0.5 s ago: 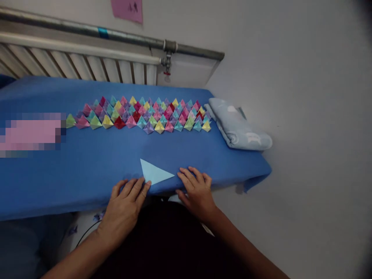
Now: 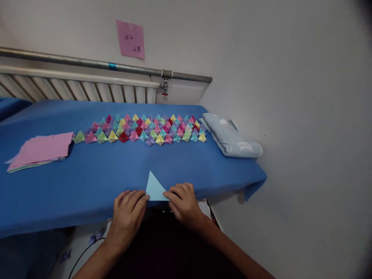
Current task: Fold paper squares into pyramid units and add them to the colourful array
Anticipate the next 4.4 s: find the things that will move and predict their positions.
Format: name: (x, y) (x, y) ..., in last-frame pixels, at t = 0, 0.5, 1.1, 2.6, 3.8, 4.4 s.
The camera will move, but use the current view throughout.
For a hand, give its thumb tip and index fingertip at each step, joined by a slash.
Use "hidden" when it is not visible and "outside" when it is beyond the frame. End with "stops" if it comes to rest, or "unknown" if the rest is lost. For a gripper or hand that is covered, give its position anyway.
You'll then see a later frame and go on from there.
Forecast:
light blue folded paper: (155, 189) (153, 193) (150, 205) (158, 213) (171, 200) (167, 203)
left hand: (143, 202)/(150, 197) (145, 199)/(146, 207) (138, 204)/(139, 214) (144, 211)/(144, 220) (159, 196)/(155, 203) (161, 185)/(162, 198)
right hand: (171, 199)/(163, 194) (170, 199)/(161, 196) (165, 194)/(158, 188) (160, 208)/(154, 187) (157, 197)/(164, 181) (163, 194)/(164, 184)

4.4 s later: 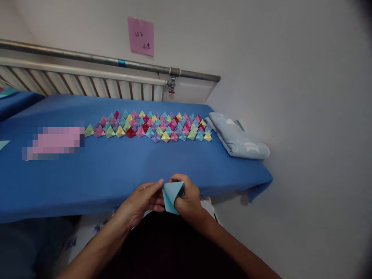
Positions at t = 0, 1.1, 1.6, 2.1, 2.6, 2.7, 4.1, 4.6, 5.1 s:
light blue folded paper: (173, 196) (162, 202) (160, 197) (166, 205) (168, 207) (167, 208) (167, 203) (171, 192) (170, 202)
left hand: (167, 179)/(167, 192) (162, 183)/(155, 190) (159, 182)/(151, 189) (163, 188)/(157, 199) (164, 195)/(162, 204) (164, 195)/(163, 205) (161, 186)/(165, 192) (164, 198)/(159, 192) (161, 195)/(158, 194)
right hand: (169, 188)/(170, 178) (168, 193)/(158, 188) (178, 188)/(172, 178) (164, 206)/(168, 194) (165, 201)/(166, 202) (165, 200)/(166, 202) (168, 197)/(171, 200) (175, 186)/(175, 189) (171, 187)/(171, 186)

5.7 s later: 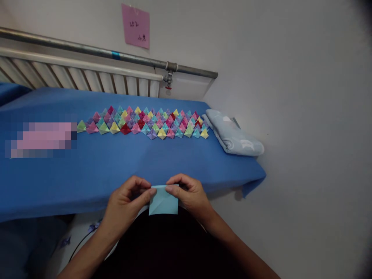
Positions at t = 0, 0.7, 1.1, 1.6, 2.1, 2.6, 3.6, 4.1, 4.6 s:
light blue folded paper: (164, 200) (153, 189) (148, 177) (149, 173) (150, 173) (149, 174) (152, 188) (154, 177) (152, 183)
left hand: (155, 190)/(150, 187) (146, 177)/(144, 183) (141, 170)/(141, 170) (141, 171)/(139, 171) (142, 172)/(140, 174) (144, 174)/(140, 179) (148, 182)/(138, 191) (141, 177)/(142, 173) (146, 176)/(145, 179)
right hand: (166, 187)/(166, 187) (177, 173)/(172, 171) (155, 191)/(156, 173) (148, 186)/(149, 175) (147, 188)/(148, 178) (151, 180)/(152, 189) (165, 186)/(156, 183) (164, 179)/(163, 182) (161, 180)/(160, 183)

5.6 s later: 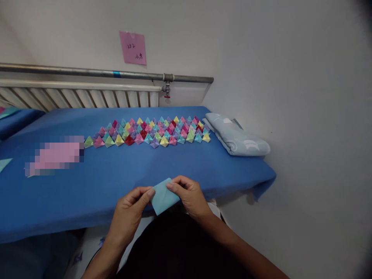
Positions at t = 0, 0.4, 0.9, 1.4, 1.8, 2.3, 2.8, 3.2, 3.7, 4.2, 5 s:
light blue folded paper: (164, 196) (163, 206) (157, 195) (155, 193) (155, 195) (152, 191) (155, 191) (156, 193) (168, 201) (172, 196) (168, 201)
left hand: (155, 189)/(156, 192) (166, 200)/(162, 204) (156, 189)/(154, 192) (153, 187)/(150, 191) (154, 188)/(150, 192) (151, 184)/(145, 189) (153, 184)/(148, 190) (155, 186)/(150, 195) (162, 195)/(161, 204) (156, 188)/(157, 197) (161, 193)/(153, 208)
right hand: (167, 184)/(170, 189) (163, 191)/(167, 196) (162, 195)/(164, 198) (162, 191)/(169, 199) (165, 187)/(169, 197) (158, 197)/(161, 209) (154, 202)/(156, 210) (165, 195)/(168, 202) (170, 190)/(173, 198) (175, 185)/(178, 193) (172, 187)/(176, 197)

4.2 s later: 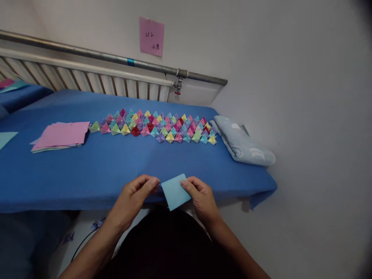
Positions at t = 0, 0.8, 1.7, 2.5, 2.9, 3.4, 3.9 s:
light blue folded paper: (176, 191) (172, 196) (167, 195) (170, 200) (169, 203) (169, 203) (167, 194)
left hand: (162, 181)/(161, 190) (166, 187)/(156, 200) (163, 186)/(160, 199) (166, 194)/(167, 201) (168, 198)/(168, 204) (166, 192)/(167, 205) (161, 184)/(158, 196)
right hand: (180, 181)/(182, 190) (177, 183)/(179, 193) (182, 197)/(170, 199) (177, 191)/(175, 194) (172, 189)/(172, 195) (173, 185)/(173, 192) (170, 186)/(172, 193)

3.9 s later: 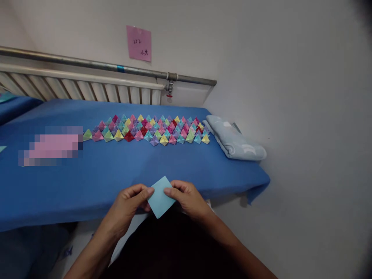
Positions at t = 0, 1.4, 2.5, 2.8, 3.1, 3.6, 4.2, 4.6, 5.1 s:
light blue folded paper: (161, 197) (158, 184) stops
left hand: (155, 187)/(152, 199) (148, 180)/(150, 179) (150, 192)/(151, 181) (151, 190)/(152, 182) (152, 192)/(154, 182) (153, 189)/(154, 182) (149, 182)/(149, 182) (148, 179)/(148, 182) (148, 179)/(147, 182)
right hand: (164, 188)/(167, 195) (169, 183)/(161, 180) (161, 194)/(161, 183) (162, 192)/(161, 183) (164, 188)/(160, 182) (165, 184)/(161, 180) (169, 180)/(167, 182) stops

